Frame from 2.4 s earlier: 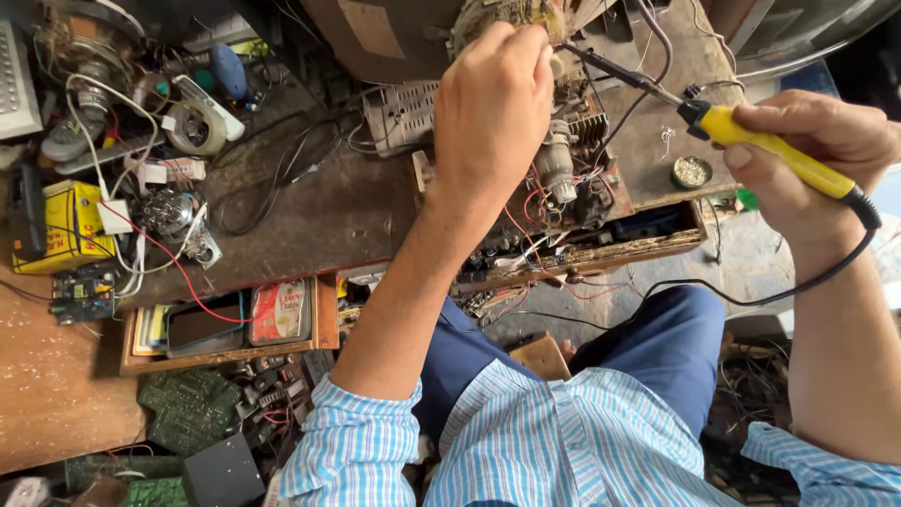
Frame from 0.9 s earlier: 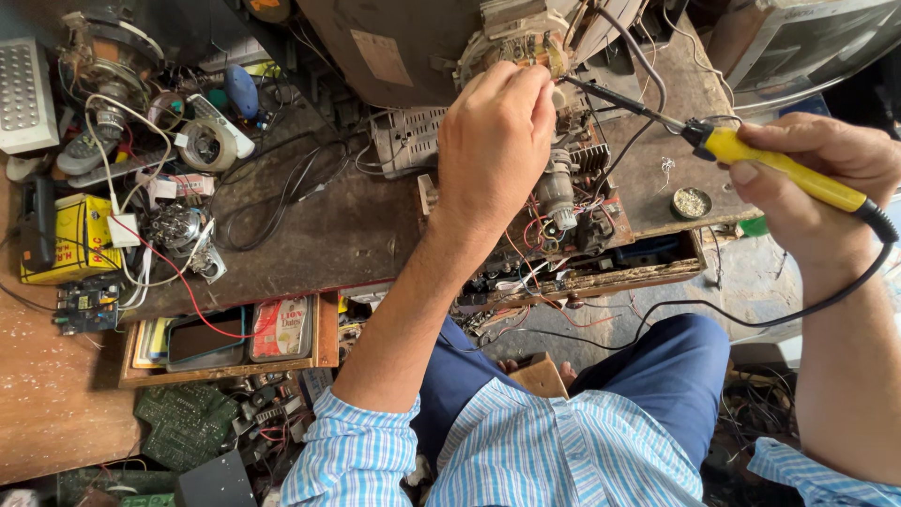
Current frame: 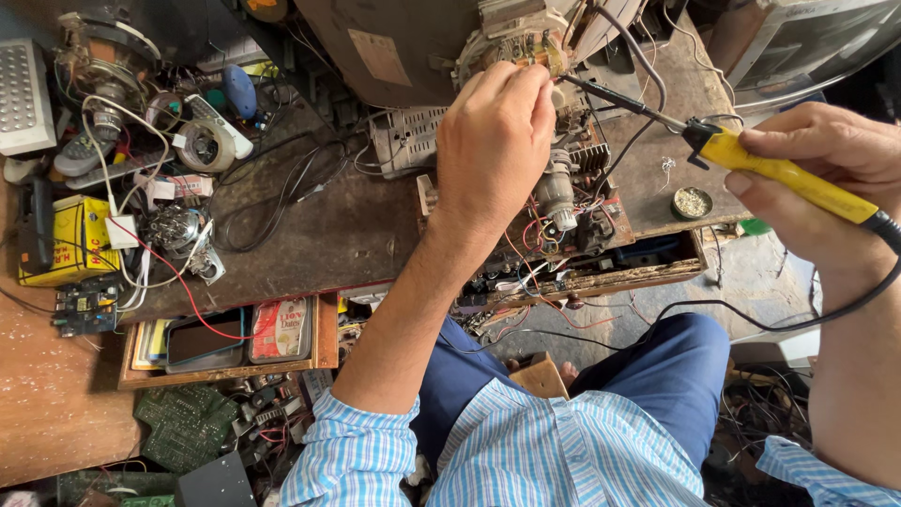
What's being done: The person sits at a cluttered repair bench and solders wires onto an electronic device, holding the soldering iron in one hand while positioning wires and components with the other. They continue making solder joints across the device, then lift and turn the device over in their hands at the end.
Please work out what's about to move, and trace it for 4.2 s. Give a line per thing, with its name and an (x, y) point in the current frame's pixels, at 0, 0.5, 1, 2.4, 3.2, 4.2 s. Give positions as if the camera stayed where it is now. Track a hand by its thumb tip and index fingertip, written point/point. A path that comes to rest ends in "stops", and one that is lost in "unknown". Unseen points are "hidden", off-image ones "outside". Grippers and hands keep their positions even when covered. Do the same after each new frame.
yellow soldering iron: (735, 151) (742, 145) (750, 144) (751, 143) (784, 157) (791, 174)
thin red wire: (535, 211) (536, 215) (539, 219) (544, 221) (560, 225) (564, 225)
left hand: (547, 85)/(541, 81) (548, 91)/(543, 84) (552, 93)/(547, 89) (555, 102)/(553, 94) (570, 102)/(566, 98) (574, 101)/(573, 98)
right hand: (736, 171)/(752, 146) (744, 164)/(758, 143) (752, 166)/(766, 145) (762, 162)/(782, 144) (799, 185)/(820, 168) (795, 194)/(814, 181)

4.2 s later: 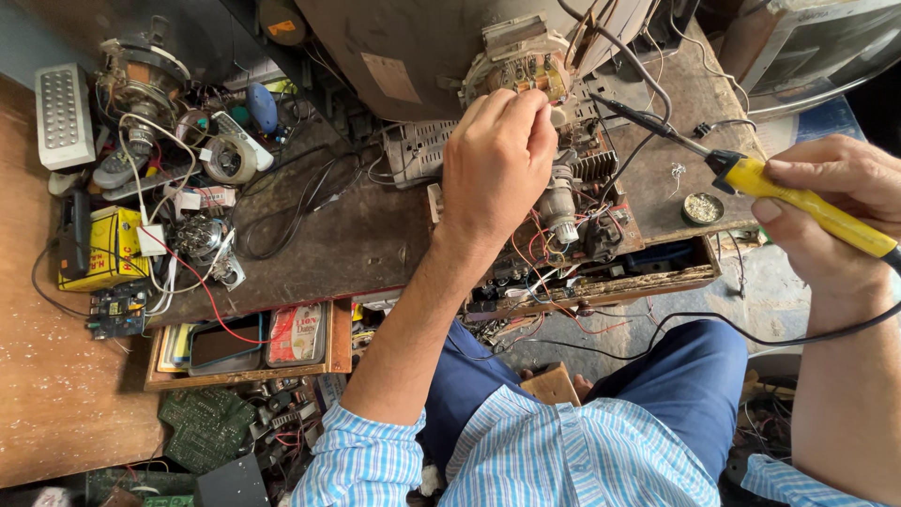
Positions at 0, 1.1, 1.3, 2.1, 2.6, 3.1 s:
yellow soldering iron: (750, 176) (732, 183) (726, 182) (718, 191) (721, 184) (718, 182)
thin red wire: (536, 223) (535, 231) (536, 231) (541, 249) (541, 241) (542, 234)
left hand: (543, 110)/(540, 107) (554, 118)/(549, 111) (554, 120)/(547, 114) (543, 142)/(544, 135) (554, 136)/(552, 124) (550, 133)/(551, 120)
right hand: (755, 195)/(772, 182) (739, 202)/(753, 187) (734, 199)/(749, 184) (721, 214)/(734, 191) (725, 203)/(742, 187) (723, 201)/(736, 185)

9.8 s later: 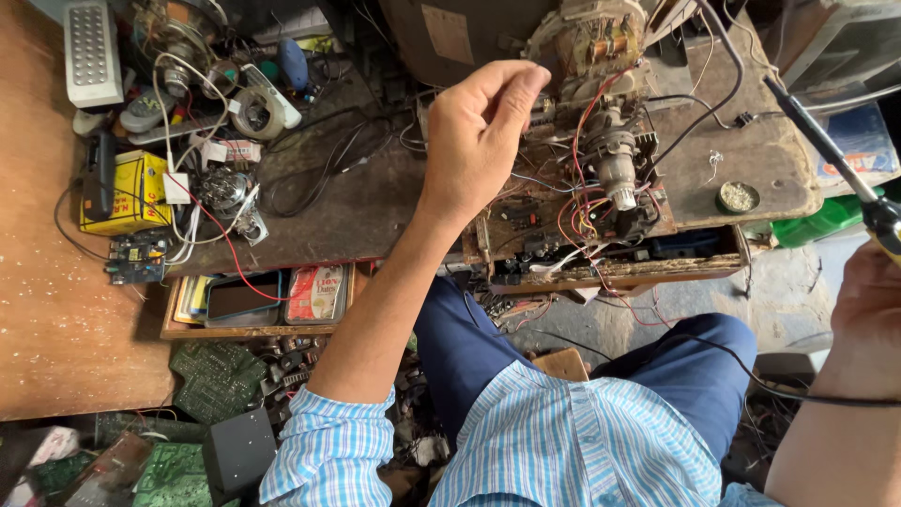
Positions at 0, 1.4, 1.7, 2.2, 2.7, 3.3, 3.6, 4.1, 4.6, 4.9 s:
yellow soldering iron: (881, 218) (728, 220) (724, 220) (722, 204) (688, 180) (673, 181) (676, 172) (679, 165) (679, 159) (685, 159)
thin dark blue wire: (527, 115) (580, 99) (582, 101) (534, 90) (524, 84) (523, 83) (521, 78) stops
left hand: (535, 75)/(547, 74) (573, 107)/(573, 91) (572, 113)/(575, 95) (550, 77)/(550, 69) (552, 67)/(549, 63) (552, 66)/(551, 63) (549, 60)/(546, 55) stops
right hand: outside (735, 236)/(753, 218) (730, 230)/(749, 212) (726, 223)/(745, 203) (691, 200)/(709, 176) (674, 196)/(685, 178) (675, 186)/(688, 168) (679, 179)/(692, 161) (679, 171)/(696, 154) (683, 174)/(699, 157)

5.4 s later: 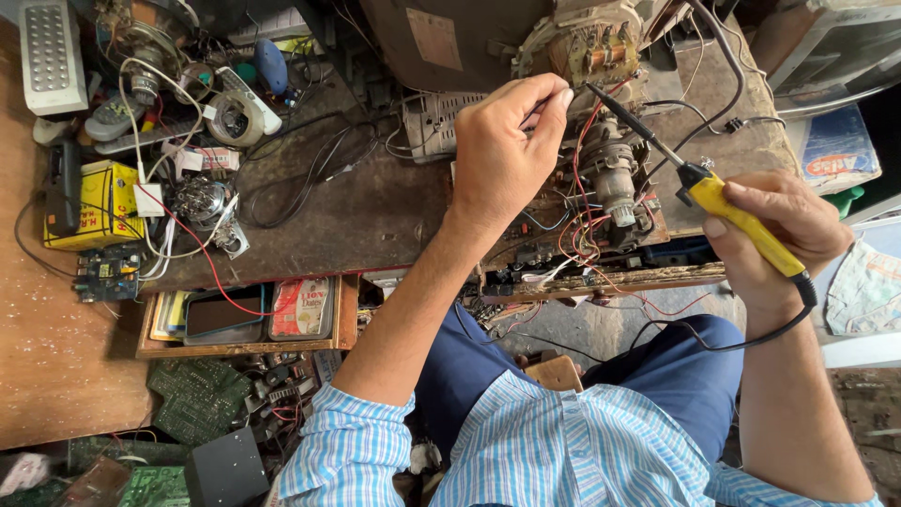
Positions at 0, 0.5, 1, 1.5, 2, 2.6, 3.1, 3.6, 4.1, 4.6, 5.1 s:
yellow soldering iron: (710, 194) (713, 197) (704, 192) (699, 187) (701, 187) (710, 189) (726, 197) (722, 203) (818, 249) (806, 244) (847, 245)
left hand: (565, 93)/(562, 85) (566, 90)/(562, 84) (569, 89)/(565, 86) (568, 80)/(564, 78) (569, 78)/(567, 75) (570, 87)/(568, 85) (570, 88)/(568, 84) (569, 88)/(571, 83) (566, 93)/(565, 88) (568, 98)/(558, 69) (505, 111)/(488, 91)
right hand: (710, 212)/(727, 195) (716, 215)/(733, 195) (704, 210)/(722, 193) (701, 199)/(719, 184) (703, 204)/(722, 185) (712, 205)/(728, 189) (727, 214)/(743, 200) (723, 222)/(743, 208) (816, 275)/(843, 261) (804, 273)/(828, 259) (839, 282)/(848, 259)

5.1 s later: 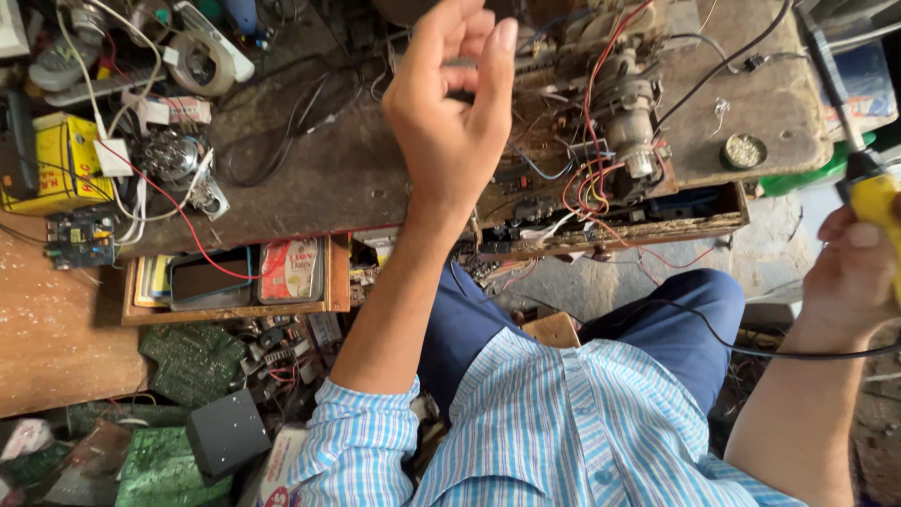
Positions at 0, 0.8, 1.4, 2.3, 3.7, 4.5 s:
yellow soldering iron: (876, 197) (767, 178) (734, 153) (724, 130) (750, 112) (798, 139)
left hand: (506, 40)/(486, 14) (583, 20)/(574, 2) (583, 4)/(576, 0) outside stops
right hand: (863, 237)/(875, 211) (762, 201)/(790, 179) (728, 173)/(756, 151) (720, 148)/(745, 129) (762, 140)/(776, 114) (791, 174)/(826, 145)

